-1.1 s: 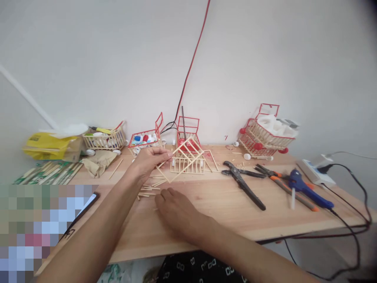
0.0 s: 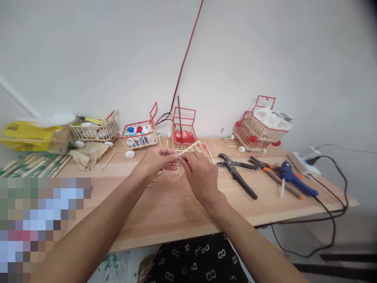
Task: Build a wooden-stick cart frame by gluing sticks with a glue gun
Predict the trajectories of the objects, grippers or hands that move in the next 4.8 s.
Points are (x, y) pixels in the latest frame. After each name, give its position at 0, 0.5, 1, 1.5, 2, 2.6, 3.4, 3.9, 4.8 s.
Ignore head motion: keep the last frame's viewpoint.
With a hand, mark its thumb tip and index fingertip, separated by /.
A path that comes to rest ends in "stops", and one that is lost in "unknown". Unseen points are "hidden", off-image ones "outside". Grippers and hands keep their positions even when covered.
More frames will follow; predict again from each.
ladder-like wooden stick frame: (184, 156) (181, 158) (183, 155) (187, 159) (188, 160) (190, 157) (194, 162) stops
short wooden stick: (180, 157) (188, 159) (198, 162) (185, 158) (187, 160) (193, 159) (201, 161) stops
left hand: (184, 156)/(180, 156) (180, 152)/(177, 155) (180, 151)/(176, 153) (185, 154)/(181, 156) (187, 155)/(182, 159) (186, 154)/(182, 159) (191, 157)/(188, 158) (191, 159)/(189, 161) (190, 158)/(187, 161)
right hand: (182, 158)/(183, 161) (181, 205)/(169, 205) (200, 166)/(196, 164) (184, 162)/(186, 163) (188, 162)/(191, 166) (201, 168)/(199, 168) (197, 162)/(196, 166) (196, 164)/(196, 168) (195, 167)/(193, 166)

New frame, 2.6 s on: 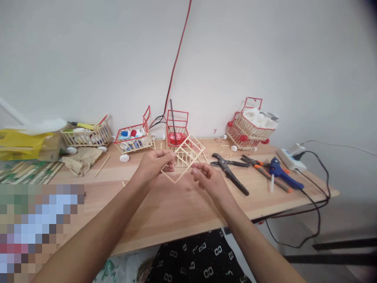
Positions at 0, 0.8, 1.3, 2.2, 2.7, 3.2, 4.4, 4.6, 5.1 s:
left hand: (179, 155)/(175, 161) (184, 158)/(182, 160) (184, 160)/(182, 162) (183, 159)/(180, 163) (183, 158)/(180, 163) (184, 161)/(181, 161) stops

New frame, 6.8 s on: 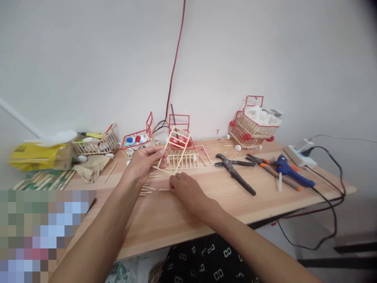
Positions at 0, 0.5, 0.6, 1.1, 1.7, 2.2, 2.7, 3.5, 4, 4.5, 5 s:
ladder-like wooden stick frame: (173, 151) (185, 160) (186, 160) (183, 158) (187, 160) (190, 160) stops
short wooden stick: (176, 146) (189, 156) (190, 157) (187, 153) (189, 154) (191, 156) stops
short wooden stick: (166, 189) (190, 164) (188, 164) (187, 163) (188, 163) (190, 163) stops
left hand: (170, 152)/(167, 151) (183, 161)/(181, 160) (185, 163)/(182, 161) (183, 160)/(182, 162) (185, 160)/(182, 162) (187, 163)/(184, 164) (187, 163)/(185, 166) stops
right hand: (174, 186)/(172, 189) (198, 170)/(195, 172) (194, 168)/(191, 171) (193, 168)/(194, 163) (195, 165)/(194, 168) (197, 162)/(196, 166) (199, 161)/(198, 164) (196, 164)/(195, 164) (198, 165)/(193, 166) (199, 164)/(194, 170) (198, 165)/(194, 170)

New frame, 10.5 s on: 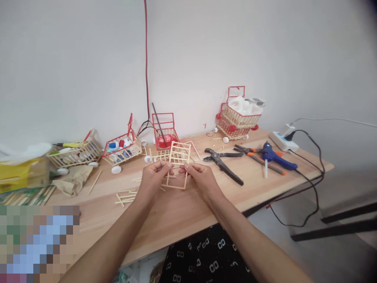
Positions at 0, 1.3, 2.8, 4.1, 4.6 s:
blue hot glue gun: (272, 154) (272, 154) (278, 153) (200, 167) (199, 166)
right hand: (185, 165)/(180, 167) (185, 165)/(181, 167) (281, 156)/(280, 152) (195, 175)/(196, 176) (194, 174)/(195, 175)

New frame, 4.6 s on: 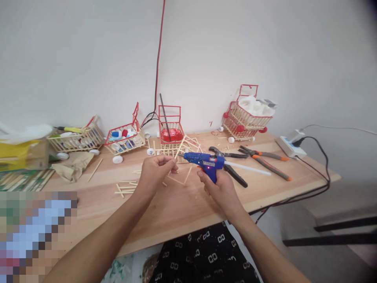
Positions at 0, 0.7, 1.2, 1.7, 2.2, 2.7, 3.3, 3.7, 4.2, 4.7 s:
blue hot glue gun: (207, 163) (207, 163) (208, 161) (207, 163) (215, 163) (220, 167) (220, 167) (220, 166) (218, 167) (225, 166)
short wooden stick: (182, 162) (182, 162) (182, 162) (182, 161) (182, 158) (181, 155) stops
right hand: (199, 171)/(199, 172) (200, 170)/(199, 172) (200, 168)/(200, 170) (199, 171)/(199, 173) (206, 170)/(206, 173) (212, 174)/(210, 172) (211, 173)/(210, 171) (212, 173)/(210, 170) (211, 173)/(210, 171) (215, 174)/(213, 174)

